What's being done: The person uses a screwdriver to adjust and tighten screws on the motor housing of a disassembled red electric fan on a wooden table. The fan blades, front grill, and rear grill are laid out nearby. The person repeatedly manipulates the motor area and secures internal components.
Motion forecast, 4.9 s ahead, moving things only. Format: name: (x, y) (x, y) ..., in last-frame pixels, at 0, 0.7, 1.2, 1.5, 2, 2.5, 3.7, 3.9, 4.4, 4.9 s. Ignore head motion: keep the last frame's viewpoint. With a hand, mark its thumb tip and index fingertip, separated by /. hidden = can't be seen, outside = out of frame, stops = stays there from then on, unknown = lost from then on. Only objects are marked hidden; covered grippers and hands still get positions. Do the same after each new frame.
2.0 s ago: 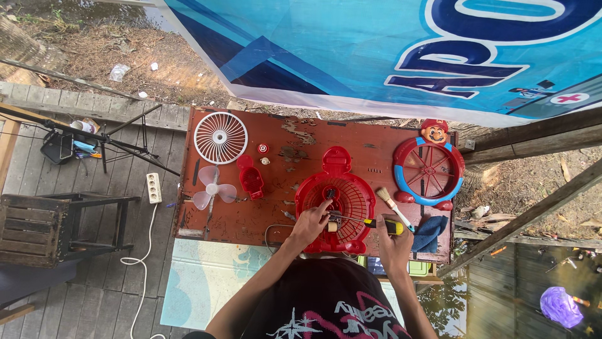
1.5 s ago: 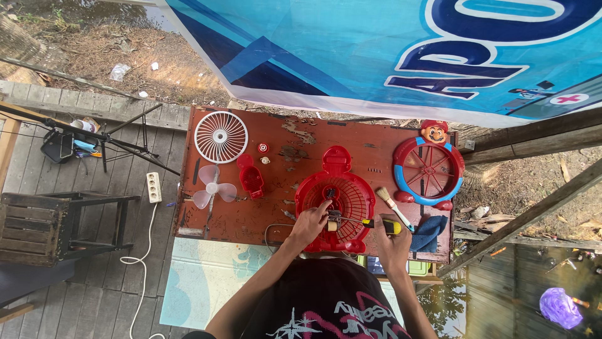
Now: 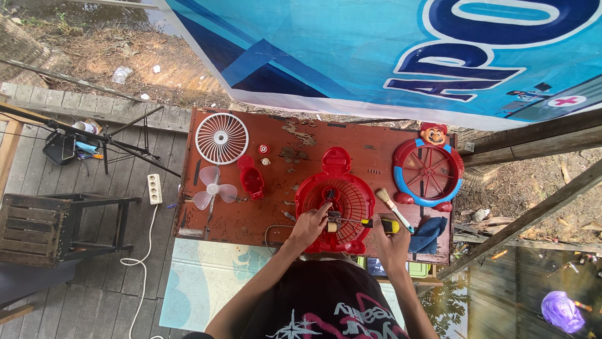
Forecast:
yellow and black screwdriver: (372, 223) (362, 230) (358, 236) (357, 235) (356, 232) stops
right hand: (375, 217)/(374, 218) (354, 228)/(357, 223) (348, 234)/(352, 228) (347, 233)/(350, 228) (345, 230)/(349, 224) (345, 229)/(349, 223) (344, 228)/(348, 223) (345, 229)/(348, 224) (343, 230)/(347, 224) (340, 228)/(344, 224)

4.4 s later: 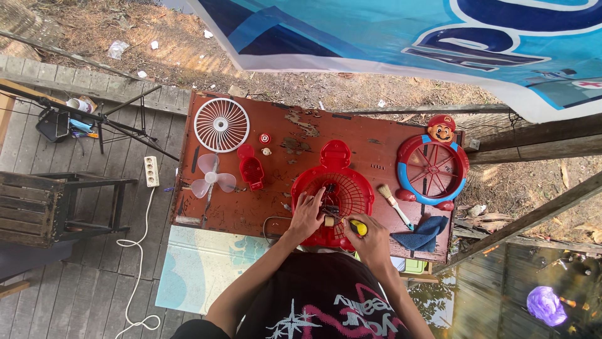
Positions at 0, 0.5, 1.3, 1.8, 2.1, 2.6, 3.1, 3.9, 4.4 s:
yellow and black screwdriver: (357, 225) (354, 224) (335, 215) (333, 223) (326, 219) (323, 209) (318, 210) (339, 218) (334, 218)
left hand: (323, 215)/(322, 187) (321, 217)/(322, 189) (323, 211)/(322, 205) (313, 208)/(314, 198) (324, 217)/(322, 206) (322, 216)/(322, 205) (321, 213)/(321, 207) (326, 217)/(324, 203) (329, 220)/(322, 200)
right hand: (345, 224)/(349, 218) (342, 222)/(346, 218) (330, 222)/(333, 207) (324, 224)/(334, 213) (321, 227)/(328, 211) (312, 216)/(324, 203) (312, 219)/(313, 209) (333, 221)/(349, 222) (326, 224)/(345, 218)

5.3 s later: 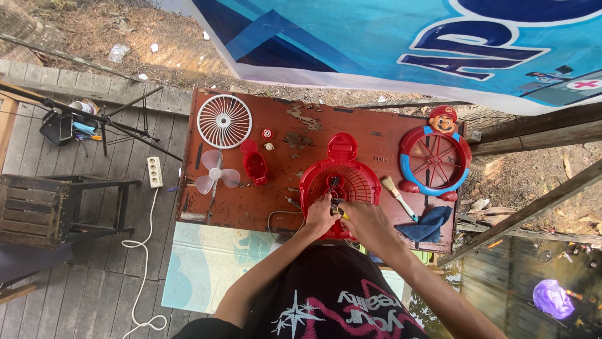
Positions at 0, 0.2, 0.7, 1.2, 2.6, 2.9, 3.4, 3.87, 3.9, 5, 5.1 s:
yellow and black screwdriver: (341, 213) (341, 211) (349, 205) (346, 204) hidden hidden (346, 206) (348, 200) (351, 199) (341, 214) (343, 211)
left hand: (338, 217)/(329, 197) (339, 217)/(330, 195) (341, 212)/(332, 188) (342, 205)/(331, 182) (349, 207)/(339, 184) (345, 215)/(336, 190) (341, 218)/(332, 194) (340, 218)/(330, 196) stops
right hand: (341, 218)/(342, 204) (340, 216)/(357, 218) (343, 211)/(359, 209) (347, 206)/(342, 193) (348, 213)/(341, 198) (350, 222)/(341, 204) (352, 211)/(347, 198) (350, 207)/(352, 196) (348, 206)/(353, 197) (339, 221)/(347, 209) (340, 217)/(347, 205)

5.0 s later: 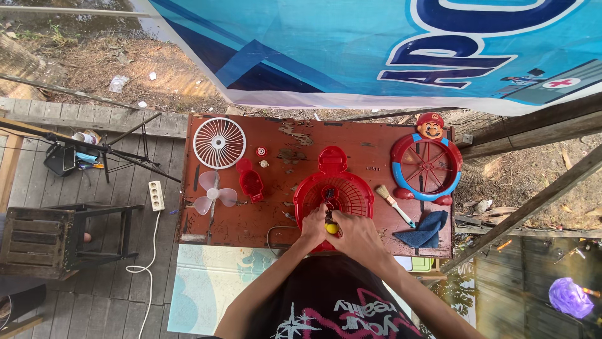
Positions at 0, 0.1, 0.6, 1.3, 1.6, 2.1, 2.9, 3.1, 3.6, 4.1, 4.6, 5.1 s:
right hand: (329, 232)/(336, 221) (330, 229)/(336, 216) (329, 228)/(332, 215) (343, 226)/(331, 207) (340, 223)/(332, 206) (338, 227)/(324, 205) (340, 227)/(336, 212) (344, 226)/(339, 217) (333, 225)/(344, 217) (334, 230)/(339, 216) (348, 229)/(338, 218) (336, 233)/(340, 226)

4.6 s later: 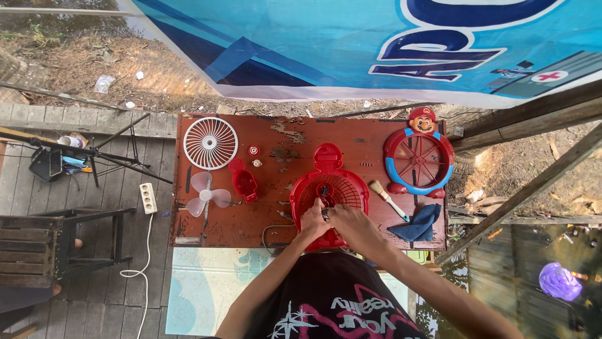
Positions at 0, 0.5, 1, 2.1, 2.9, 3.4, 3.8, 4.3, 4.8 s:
yellow and black screwdriver: (328, 217) (329, 224) (334, 219) (370, 224) (356, 223) (358, 225) (359, 225) (366, 220) (353, 218)
right hand: (345, 225)/(335, 214) (334, 230)/(338, 222) (329, 223)/(338, 217) (363, 227)/(369, 223) (355, 226)/(360, 221) (359, 231)/(365, 224) (358, 226)/(365, 219) (361, 220)/(373, 219) (354, 219)/(358, 215)

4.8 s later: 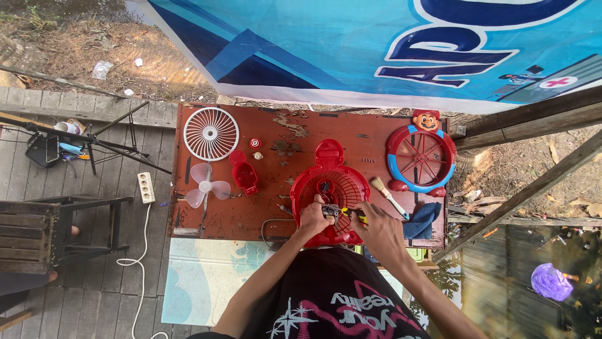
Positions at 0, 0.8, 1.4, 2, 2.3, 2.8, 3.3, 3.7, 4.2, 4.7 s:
yellow and black screwdriver: (354, 214) (356, 217) (355, 216) (355, 216) (355, 216) (355, 217) (355, 217) (338, 224) stops
right hand: (355, 214)/(358, 211) (355, 218)/(361, 217) (355, 217)/(360, 215) (356, 216)/(361, 215) (355, 216)/(361, 215) (356, 215)/(360, 214) (355, 217)/(360, 215) (339, 235)/(343, 219) (340, 230)/(345, 220) (333, 230)/(343, 220)

